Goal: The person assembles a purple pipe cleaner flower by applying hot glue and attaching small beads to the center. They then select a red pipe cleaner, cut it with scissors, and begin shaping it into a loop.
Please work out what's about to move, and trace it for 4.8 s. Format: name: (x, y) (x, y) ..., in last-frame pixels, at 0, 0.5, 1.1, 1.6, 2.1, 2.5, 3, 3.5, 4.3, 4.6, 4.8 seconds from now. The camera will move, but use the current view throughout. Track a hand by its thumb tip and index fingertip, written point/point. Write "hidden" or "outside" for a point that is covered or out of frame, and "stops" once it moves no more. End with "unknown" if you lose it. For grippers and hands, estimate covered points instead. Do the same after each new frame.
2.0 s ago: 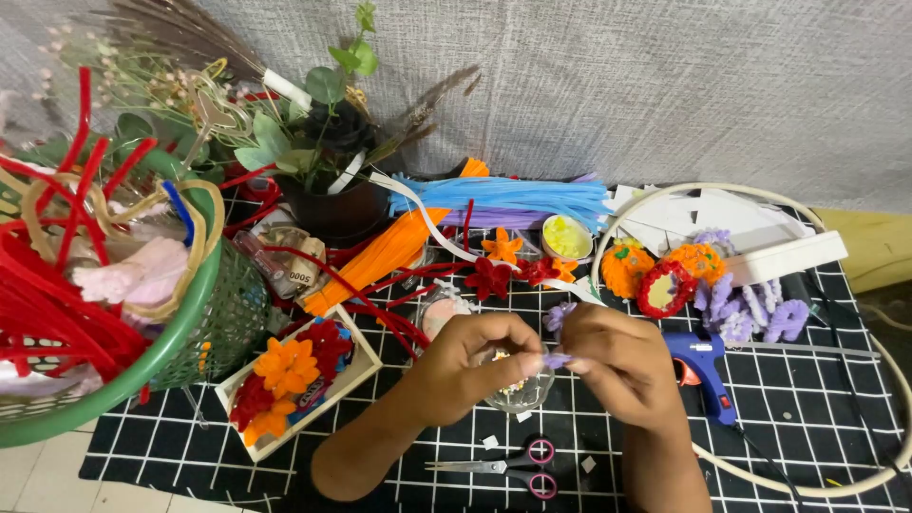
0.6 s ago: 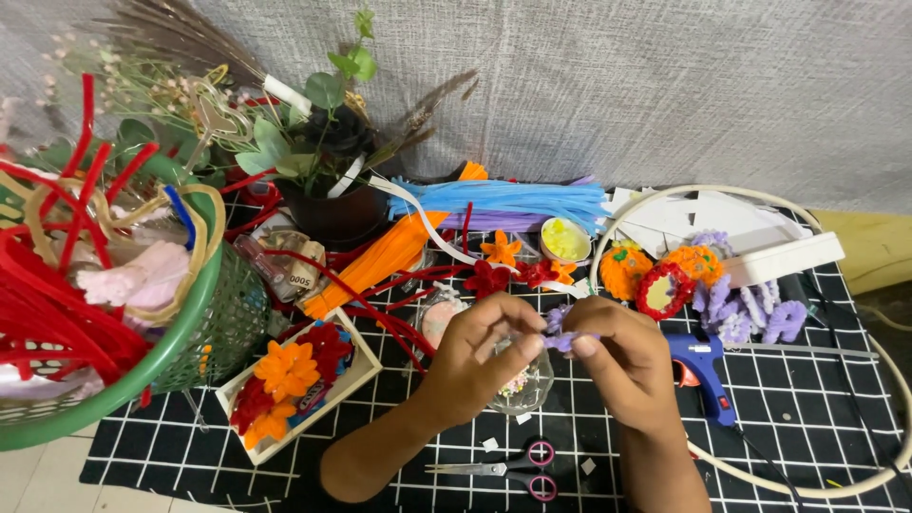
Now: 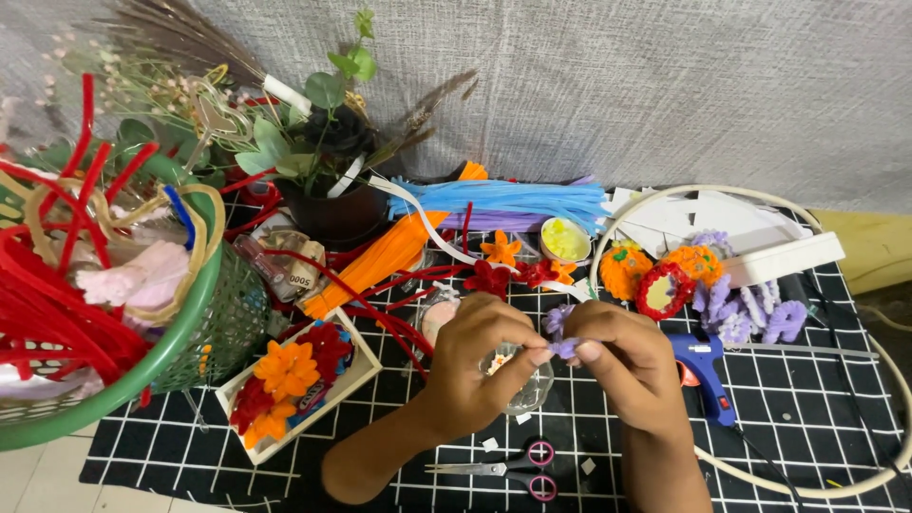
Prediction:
purple pipe cleaner flower: (559, 318) (559, 318) (559, 318) (559, 318) (559, 318) (559, 318) (559, 318) (559, 318) (559, 318) (576, 327) (580, 327)
small purple pipe cleaner petal: (564, 348) (560, 341) (560, 357) (559, 375) (553, 370) (554, 369) (557, 292) hidden hidden hidden hidden
left hand: (546, 351)/(540, 348) (543, 350)/(539, 343) (551, 372)/(550, 359) (553, 386)/(553, 384) (549, 384)/(545, 370) (538, 371)/(547, 374) (503, 323)/(527, 284) (512, 303)/(525, 270) (541, 323)/(533, 308) (568, 350)/(579, 301) (565, 339)/(583, 301)
right hand: (579, 345)/(566, 358) (569, 341)/(558, 344) (571, 341)/(565, 352) (570, 355)/(563, 368) (566, 356)/(560, 368) (571, 354)/(560, 366) (574, 307)/(568, 298) (572, 312)/(555, 309) (676, 362)/(684, 348) (696, 388)/(715, 359) (702, 384)/(717, 364)

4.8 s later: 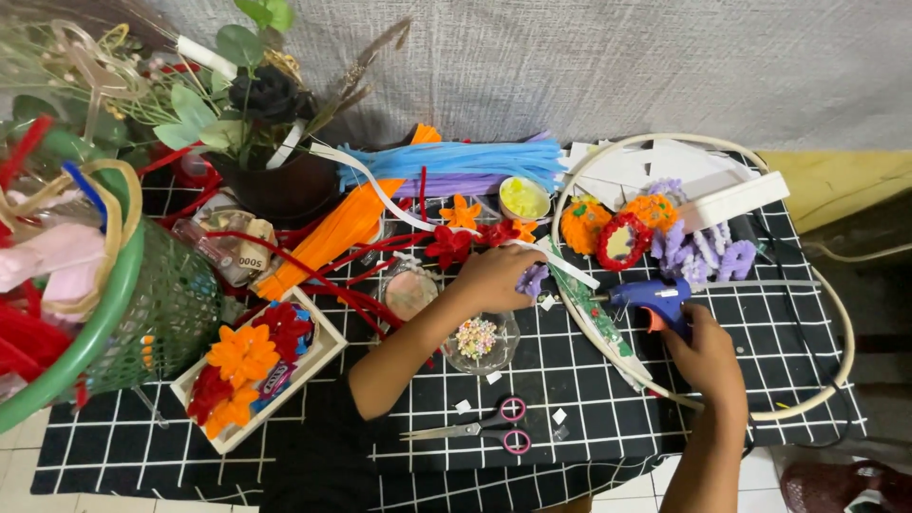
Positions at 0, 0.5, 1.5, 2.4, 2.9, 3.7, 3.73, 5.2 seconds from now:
purple pipe cleaner flower: (533, 279) (531, 271) (520, 242) (426, 238) (349, 273) (296, 311) (303, 309) (394, 285)
blue hot glue gun: (657, 299) (693, 308) (574, 298) hidden (484, 389) (485, 413) (487, 411) (443, 354)
left hand: (531, 300)/(547, 260) (527, 251)/(546, 222) (518, 242)/(523, 216) (452, 238)/(455, 192) (374, 253)/(404, 247) (365, 268)/(425, 249) (356, 263)/(430, 238) (367, 221)/(424, 174)
right hand: (665, 330)/(679, 311) (688, 342)/(700, 329) (674, 300)/(656, 237) (692, 318)/(722, 288) (685, 444)/(651, 418) (612, 449)/(593, 402) (611, 449)/(594, 401) (626, 420)/(626, 389)

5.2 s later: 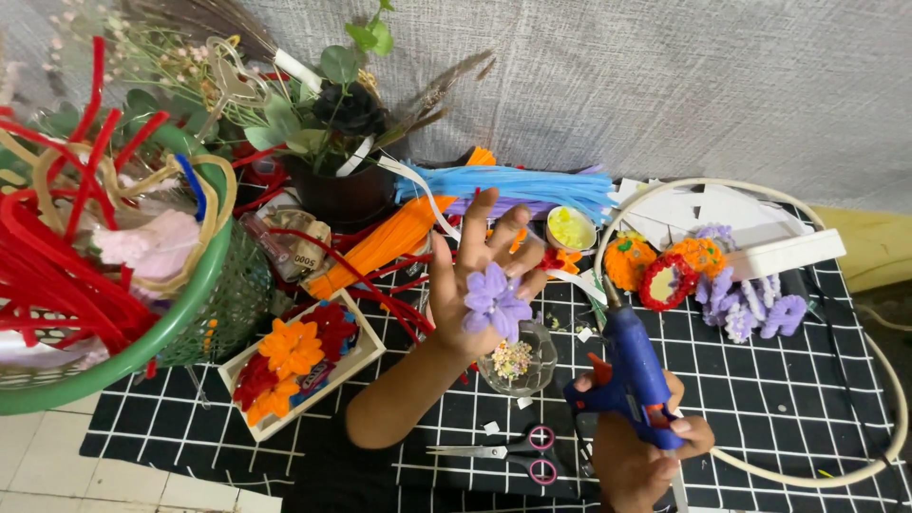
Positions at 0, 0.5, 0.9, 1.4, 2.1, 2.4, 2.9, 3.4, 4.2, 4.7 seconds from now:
purple pipe cleaner flower: (494, 301) (507, 352) (515, 348) (529, 344) (595, 345) (617, 340) (559, 279) (567, 301) stops
blue hot glue gun: (634, 370) (645, 353) (654, 356) (646, 363) (725, 351) (751, 343) (706, 382) (665, 405) stops
left hand: (434, 235)/(494, 197) (440, 304)/(471, 256) (460, 281)/(501, 251) (461, 386)/(467, 308) (562, 360)/(563, 268) (615, 378)/(620, 319) (574, 298)/(557, 260) (574, 322)/(568, 285) (571, 326)/(568, 296) (575, 329)/(565, 296)
right hand: (670, 462)/(670, 430) (531, 382)/(640, 357) (675, 409)/(608, 330) (520, 405)/(657, 376) (615, 350)/(727, 395) (665, 353)/(759, 377) (782, 480)/(757, 454) (705, 487)/(688, 488) (750, 503)/(694, 476) (686, 467)/(693, 476)

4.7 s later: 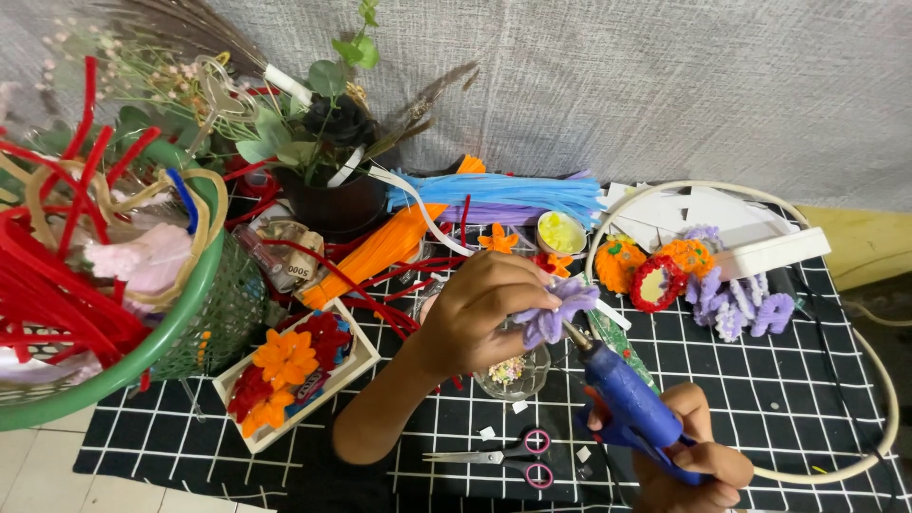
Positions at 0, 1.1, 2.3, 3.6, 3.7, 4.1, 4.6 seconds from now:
purple pipe cleaner flower: (556, 311) (507, 275) (512, 282) (545, 317) (544, 318) (555, 330) (554, 329)
small purple pipe cleaner petal: hidden hidden hidden (624, 348) (609, 348) (590, 334) (585, 340)
blue hot glue gun: (631, 405) (711, 345) (663, 306) stops
left hand: (563, 333)/(551, 300) (532, 305)/(496, 266) (525, 301)/(507, 272) (549, 344)/(539, 307) (546, 344)/(540, 310) (537, 352)/(528, 330) (534, 351)/(520, 327)
right hand: (674, 465)/(681, 474) (723, 378)/(728, 343) (561, 338)/(544, 323) (614, 359)/(629, 363) (597, 367)/(621, 372) (575, 361)/(599, 374) (571, 358)/(574, 368)

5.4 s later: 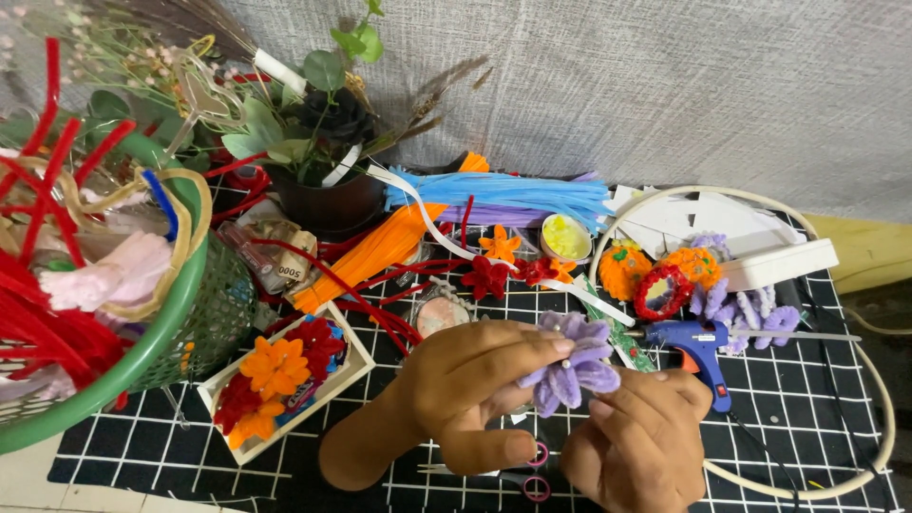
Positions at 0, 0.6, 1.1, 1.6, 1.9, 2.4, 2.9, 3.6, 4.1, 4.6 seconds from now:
purple pipe cleaner flower: (569, 362) (562, 385) (573, 399) (590, 389) (587, 387) (586, 393) (589, 387) (583, 369) (579, 371) (579, 413)
left hand: (530, 447)/(551, 352) (519, 406)/(527, 389) (531, 489)/(572, 385) (546, 398)/(553, 382) (547, 403)/(558, 376) (547, 423)/(562, 386) (582, 447)/(575, 341) (581, 429)/(570, 323) (565, 389)/(567, 333) (571, 439)/(576, 371)
right hand: (597, 414)/(596, 410) (596, 424)/(580, 331) (570, 415)/(576, 358) (574, 399)/(651, 319) (572, 395)/(642, 323) (580, 398)/(625, 337) (581, 380)/(615, 345) (568, 354)/(595, 339) (565, 356)/(595, 346) (579, 411)/(591, 384)

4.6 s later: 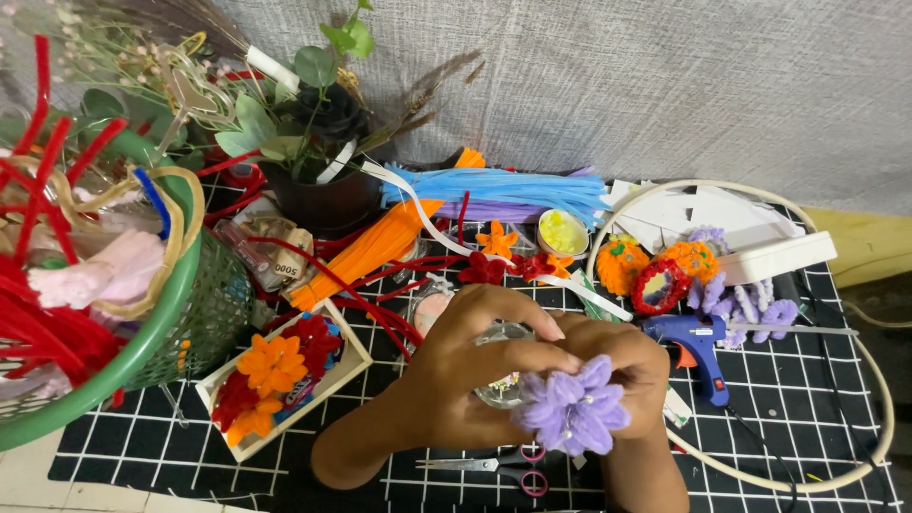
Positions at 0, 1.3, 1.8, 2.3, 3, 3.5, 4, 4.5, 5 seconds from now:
purple pipe cleaner flower: (573, 406) (578, 402) (575, 415) (575, 419) (567, 402) (572, 412) (564, 392) (558, 394) (541, 400)
left hand: (565, 431)/(569, 363) (561, 415)/(563, 363) (567, 435)/(577, 369) (566, 434)/(581, 382) (568, 418)/(562, 376) (571, 423)/(562, 385) (568, 404)/(553, 373) (567, 416)/(567, 361) (563, 397)/(554, 364)
right hand: (574, 404)/(586, 377) (592, 371)/(601, 343) (605, 390)/(606, 355) (573, 403)/(590, 390) (563, 407)/(587, 376) (566, 411)/(595, 386) (563, 385)/(601, 354) (562, 387)/(599, 351) (543, 396)/(573, 340)

